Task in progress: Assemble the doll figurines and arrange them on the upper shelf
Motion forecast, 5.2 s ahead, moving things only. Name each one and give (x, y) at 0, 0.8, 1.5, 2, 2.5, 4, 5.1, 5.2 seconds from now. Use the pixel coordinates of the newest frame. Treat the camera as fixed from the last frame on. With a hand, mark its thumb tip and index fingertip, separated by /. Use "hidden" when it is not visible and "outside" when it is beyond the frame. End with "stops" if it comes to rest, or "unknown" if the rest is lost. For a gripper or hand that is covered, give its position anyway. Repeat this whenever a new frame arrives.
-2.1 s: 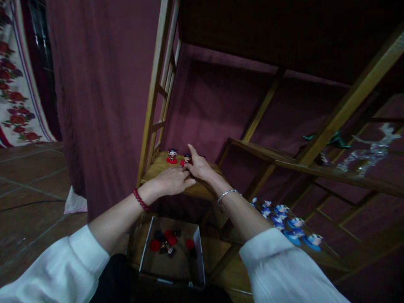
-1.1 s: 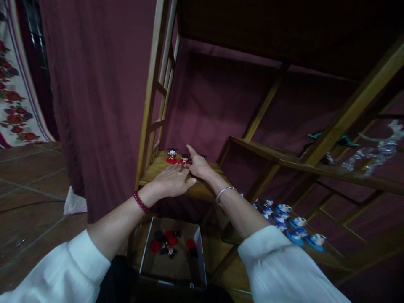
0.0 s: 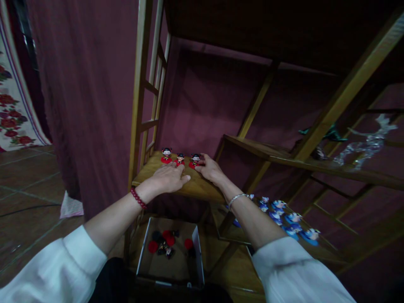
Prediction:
left hand: (191, 176)/(183, 173) (189, 174)/(184, 172) (187, 172)/(184, 172) (186, 172)/(183, 171) (199, 187)/(200, 188) (167, 170)/(169, 168) (175, 167)/(174, 161) (175, 166)/(173, 162)

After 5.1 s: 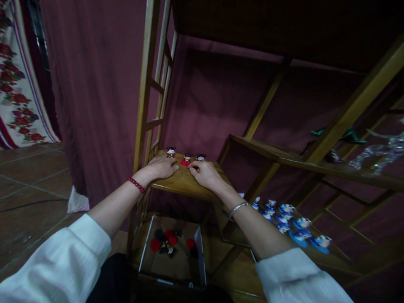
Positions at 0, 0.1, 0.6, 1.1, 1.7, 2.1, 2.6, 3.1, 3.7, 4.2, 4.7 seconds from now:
left hand: (179, 166)/(178, 161) (179, 166)/(177, 161) (178, 166)/(178, 160) (178, 167)/(178, 161) (178, 167)/(178, 162) (178, 167)/(178, 162) (178, 166)/(178, 161) (176, 167)/(176, 165) (178, 205)/(192, 196) (170, 227)/(180, 226) (162, 255)/(169, 248)
right hand: (192, 169)/(186, 169) (192, 169)/(186, 169) (192, 169)/(186, 169) (193, 169)/(187, 168) (193, 169)/(187, 168) (192, 169)/(187, 169) (192, 168)/(188, 169) (201, 168)/(196, 166) (200, 194)/(194, 189) (186, 226)/(178, 220) (171, 246)/(165, 242)

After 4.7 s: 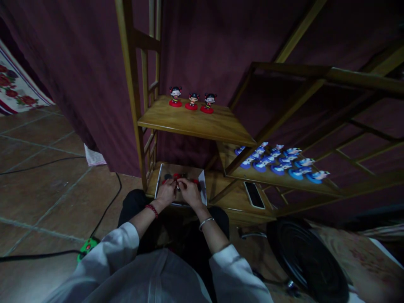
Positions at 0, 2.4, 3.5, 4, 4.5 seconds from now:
left hand: (174, 189)/(179, 184) (174, 193)/(177, 189) (182, 192)/(182, 186) (180, 189)/(181, 185) (177, 186)/(178, 186)
right hand: (181, 183)/(176, 180) (179, 192)/(177, 185) stops

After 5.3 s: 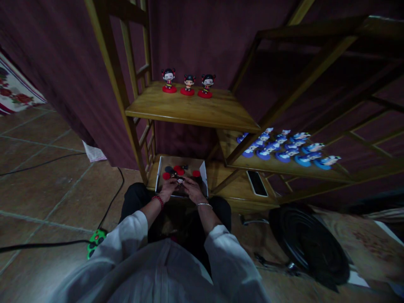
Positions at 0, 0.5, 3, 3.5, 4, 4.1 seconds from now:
left hand: (180, 182)/(178, 181) (180, 183)/(179, 181) (170, 179)/(167, 177) (169, 182)/(169, 173) (168, 181)/(169, 177) (168, 180)/(169, 177)

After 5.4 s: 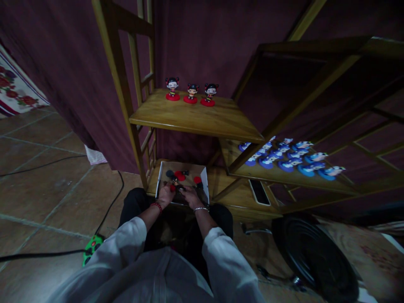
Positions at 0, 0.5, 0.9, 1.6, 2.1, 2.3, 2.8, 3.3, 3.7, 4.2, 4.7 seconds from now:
doll head with black hair: hidden (180, 190) (182, 188) (183, 186) (184, 184) (184, 183) (185, 177) (188, 173) (188, 171) stops
doll body on round red base: (172, 188) (173, 190) (174, 190) (175, 188) (177, 189) (178, 187) (178, 181) (179, 179) stops

